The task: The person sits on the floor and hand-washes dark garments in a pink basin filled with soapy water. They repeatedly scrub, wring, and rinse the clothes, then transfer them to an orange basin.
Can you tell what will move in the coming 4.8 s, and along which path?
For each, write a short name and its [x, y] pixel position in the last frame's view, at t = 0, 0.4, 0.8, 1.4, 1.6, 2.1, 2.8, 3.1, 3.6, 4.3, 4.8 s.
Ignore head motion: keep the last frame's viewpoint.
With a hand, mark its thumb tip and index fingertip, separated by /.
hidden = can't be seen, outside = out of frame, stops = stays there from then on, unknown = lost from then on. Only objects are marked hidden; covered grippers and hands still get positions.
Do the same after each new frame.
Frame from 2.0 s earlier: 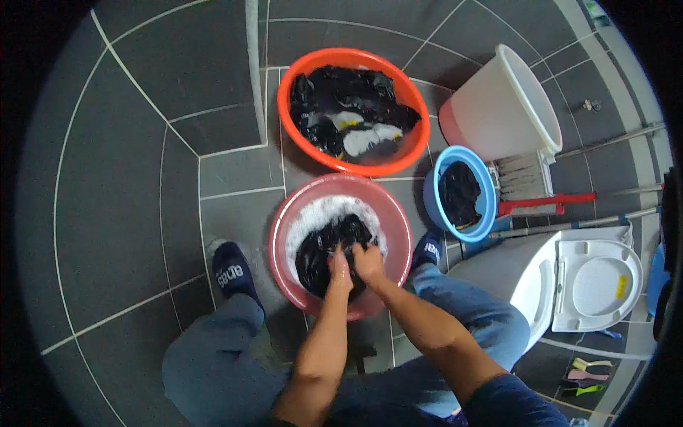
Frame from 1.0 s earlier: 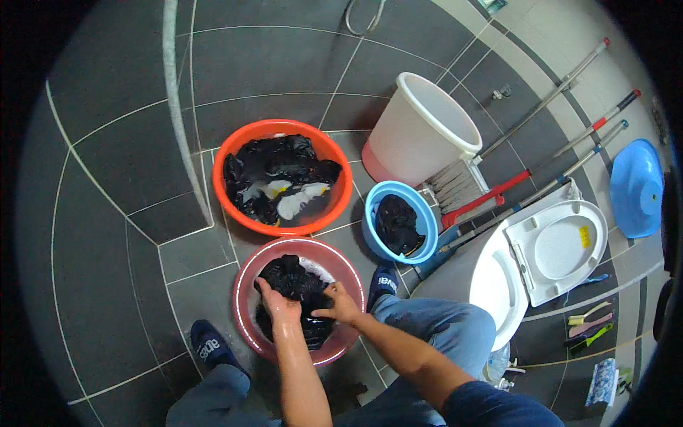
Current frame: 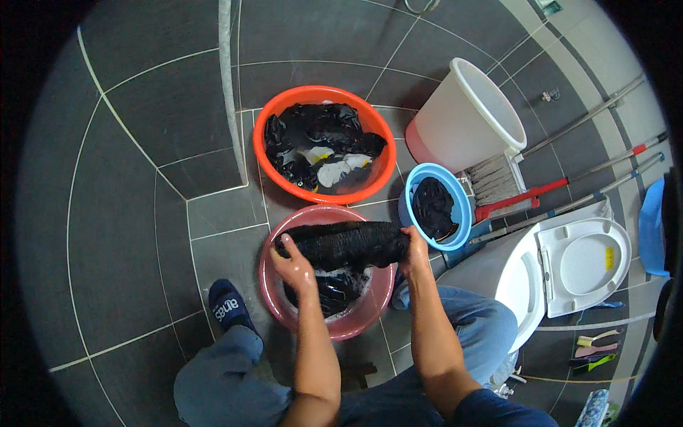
black wet garment: [339, 254] [326, 273] [317, 276] [318, 275] [318, 282] [316, 283] [319, 277] [320, 276] [319, 278] [335, 269] [328, 280]
left hand: [291, 235]/[280, 236] [332, 257]/[338, 258] [323, 252]/[332, 251] [338, 252]/[313, 239] [334, 267]/[312, 257] [311, 254]/[309, 257] [327, 251]/[337, 255] [328, 252]/[336, 257] [332, 254]/[346, 260] [341, 218]/[356, 217] [314, 266]/[329, 258]
right hand: [402, 228]/[395, 232] [354, 243]/[352, 244] [338, 261]/[341, 263] [350, 245]/[355, 248] [338, 255]/[349, 257] [337, 243]/[341, 246] [347, 264]/[353, 266] [352, 254]/[358, 253] [354, 255]/[358, 251] [351, 277]/[355, 226] [339, 279]/[344, 273]

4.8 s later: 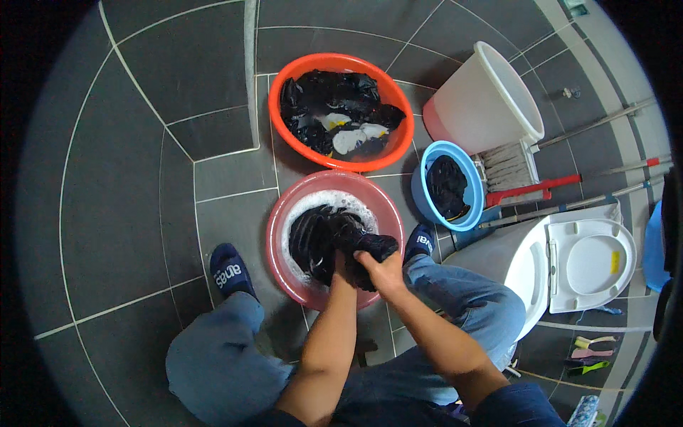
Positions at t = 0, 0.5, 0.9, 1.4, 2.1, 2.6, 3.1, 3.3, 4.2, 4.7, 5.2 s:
black wet garment: [339, 248] [339, 248] [338, 236] [330, 256] [409, 184] [356, 254] [346, 241] [335, 234] [340, 243] [351, 241] [335, 244]
left hand: [326, 232]/[342, 225] [335, 244]/[333, 238] [338, 224]/[320, 204] [338, 240]/[325, 216] [328, 232]/[323, 235] [324, 234]/[335, 222] [351, 225]/[346, 216] [372, 235]/[372, 227] [343, 235]/[349, 239] [388, 220]/[383, 220] [323, 246]/[320, 243]
right hand: [352, 247]/[358, 241] [355, 235]/[365, 231] [368, 236]/[376, 218] [338, 249]/[355, 240] [476, 144]/[469, 135] [370, 263]/[373, 253] [370, 250]/[381, 245] [386, 211]/[379, 217] [365, 236]/[367, 240] [402, 206]/[371, 210] [348, 245]/[350, 219]

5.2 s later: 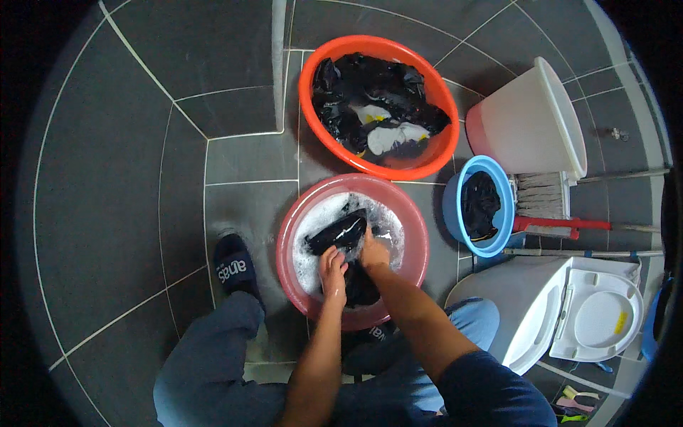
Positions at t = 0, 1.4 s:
black wet garment: [347, 251] [371, 266]
left hand: [334, 254]/[331, 248] [376, 244]/[376, 237]
right hand: [360, 252]/[367, 225] [377, 232]/[373, 228]

